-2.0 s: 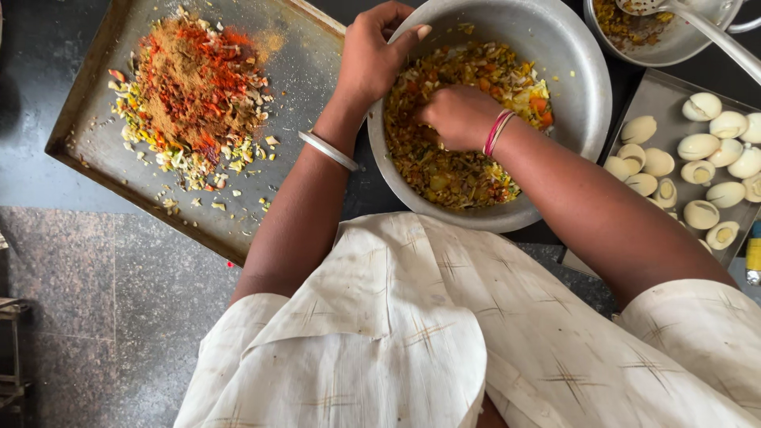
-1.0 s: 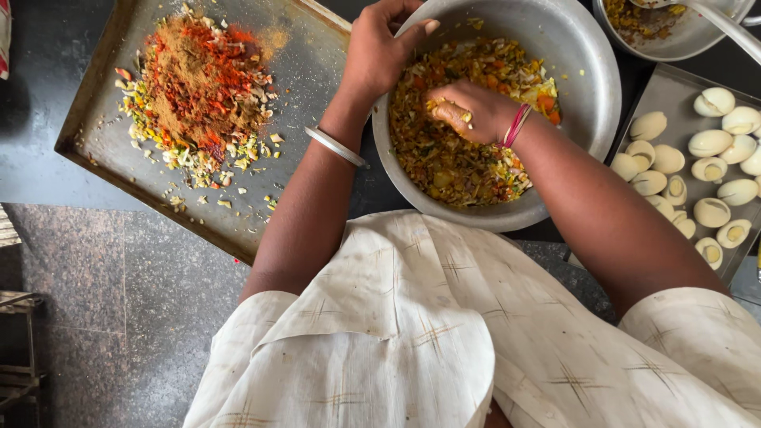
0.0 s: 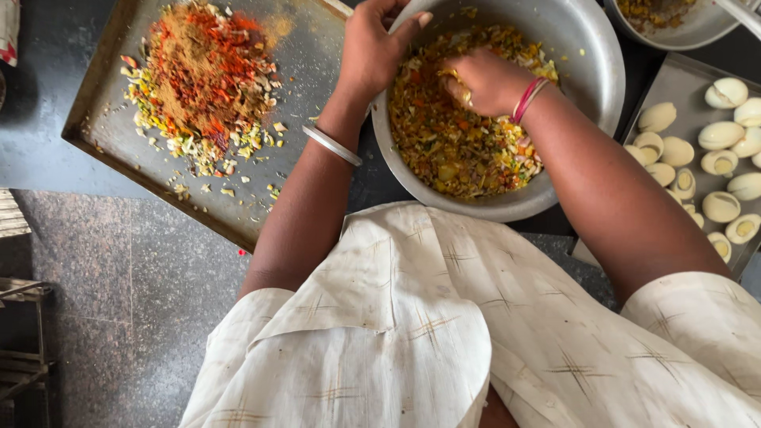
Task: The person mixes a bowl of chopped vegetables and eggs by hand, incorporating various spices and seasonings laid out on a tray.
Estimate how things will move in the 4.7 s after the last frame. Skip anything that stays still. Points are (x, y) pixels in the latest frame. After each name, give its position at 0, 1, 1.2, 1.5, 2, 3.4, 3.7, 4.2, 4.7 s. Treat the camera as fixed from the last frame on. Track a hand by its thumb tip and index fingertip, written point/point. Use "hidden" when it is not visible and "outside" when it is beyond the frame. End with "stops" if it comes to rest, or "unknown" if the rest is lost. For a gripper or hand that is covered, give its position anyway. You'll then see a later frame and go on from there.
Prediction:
right hand: (452, 91)/(442, 78) (448, 105)/(444, 105) (450, 112)/(447, 112) (452, 99)/(451, 101) (449, 90)/(446, 92) (441, 83)/(433, 78) (418, 83)/(420, 88) (422, 78)/(418, 72) (436, 73)/(428, 57)

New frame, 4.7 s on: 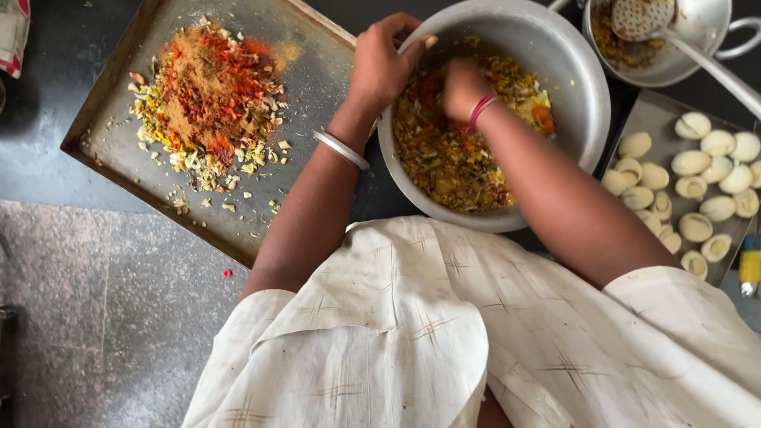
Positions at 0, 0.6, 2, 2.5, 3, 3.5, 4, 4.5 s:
large metal mixing bowl: (495, 115) (496, 118) (517, 112) (507, 116) (512, 104) (516, 102) (516, 104) (505, 121)
yellow chopped vegetable and egg mixture: (467, 133) (470, 136) (493, 129) (475, 128) (479, 118) (481, 114) (478, 117) (472, 131)
left hand: (432, 40)/(420, 29) (440, 35)/(423, 15) (443, 50)/(433, 31) (433, 48)/(420, 34) (429, 52)/(424, 24) (425, 53)/(416, 24) (429, 52)/(418, 26) (438, 56)/(431, 28)
right hand: (443, 90)/(436, 74) (431, 89)/(428, 87) (532, 136)/(506, 83) (483, 153)/(493, 117) (521, 115)/(523, 110) (477, 126)/(480, 106) (467, 133)/(453, 124) (465, 130)/(453, 106)

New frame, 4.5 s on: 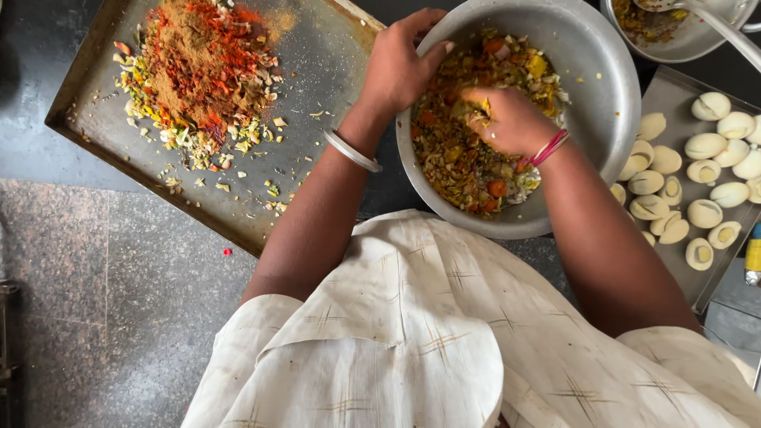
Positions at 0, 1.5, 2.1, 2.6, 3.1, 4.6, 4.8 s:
left hand: (448, 46)/(441, 15) (454, 42)/(451, 11) (454, 42)/(452, 13) (456, 43)/(450, 13) (455, 43)/(453, 13) stops
right hand: (476, 123)/(463, 97) (504, 102)/(483, 81) (498, 113)/(474, 95) (499, 108)/(483, 100) (499, 93)/(492, 99) (516, 94)/(514, 78) (512, 96)/(508, 87)

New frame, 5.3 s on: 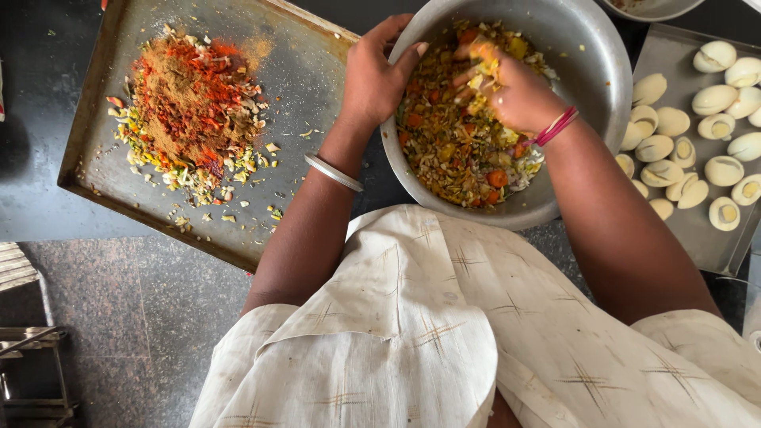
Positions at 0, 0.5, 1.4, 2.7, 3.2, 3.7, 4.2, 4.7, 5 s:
right hand: (479, 88)/(458, 57) (481, 102)/(465, 75) (461, 137)/(442, 127) (469, 101)/(457, 82) (447, 76)/(447, 64) (438, 144)/(422, 126) (462, 104)/(447, 69) (463, 75)/(454, 66) (442, 97)/(436, 64)

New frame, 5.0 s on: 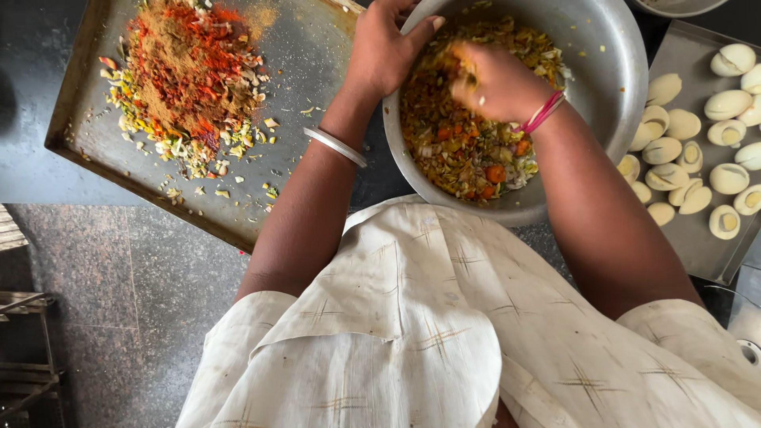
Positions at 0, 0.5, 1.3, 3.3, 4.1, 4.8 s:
large metal mixing bowl: (515, 99) (512, 103) (514, 95) (507, 109) (489, 98) (504, 97)
left hand: (436, 20)/(426, 8) (438, 25)/outside (435, 18)/outside (414, 45)/outside (417, 35)/outside (426, 91)/(378, 36)
right hand: (454, 82)/(451, 47) (464, 98)/(453, 70) (466, 85)/(454, 73) (442, 106)/(448, 96) (462, 177)/(462, 172) (461, 124)/(449, 100)

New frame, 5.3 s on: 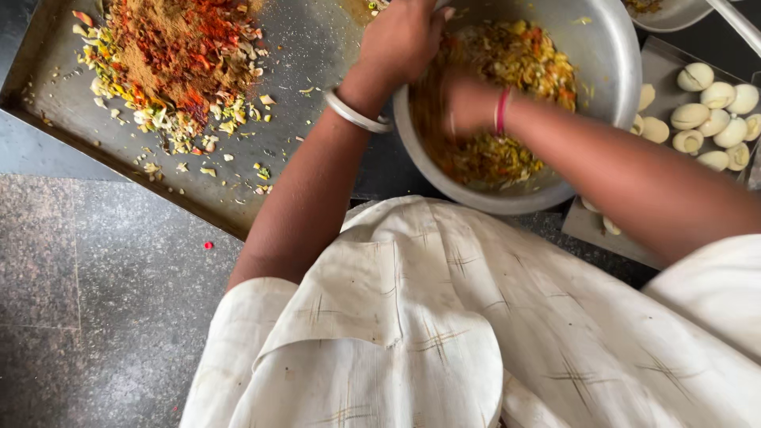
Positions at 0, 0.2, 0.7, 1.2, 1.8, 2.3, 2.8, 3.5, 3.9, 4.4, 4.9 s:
large metal mixing bowl: (517, 92) (512, 97) (515, 89) (497, 104) (505, 101) (497, 111) (501, 98) (498, 110) (500, 110) (496, 105) (495, 106)
yellow chopped vegetable and egg mixture: (495, 105) (487, 108) (485, 110) (476, 125) (470, 121) (457, 127) (462, 114) (464, 126) stops
left hand: (450, 11)/outside (448, 19)/outside (449, 20)/outside (453, 4)/outside (458, 6)/outside (445, 20)/outside (439, 13)/outside (436, 23)/outside (440, 25)/outside (439, 20)/outside (437, 16)/outside
right hand: (450, 144)/(432, 119) (474, 157)/(446, 142) (454, 100)/(458, 91) (425, 133)/(425, 124) (464, 99)/(461, 86) (471, 95)/(475, 62) (490, 77)/(470, 43) (482, 109)/(457, 71) (485, 104)/(459, 80) (498, 93)/(467, 75) (449, 108)/(443, 73)

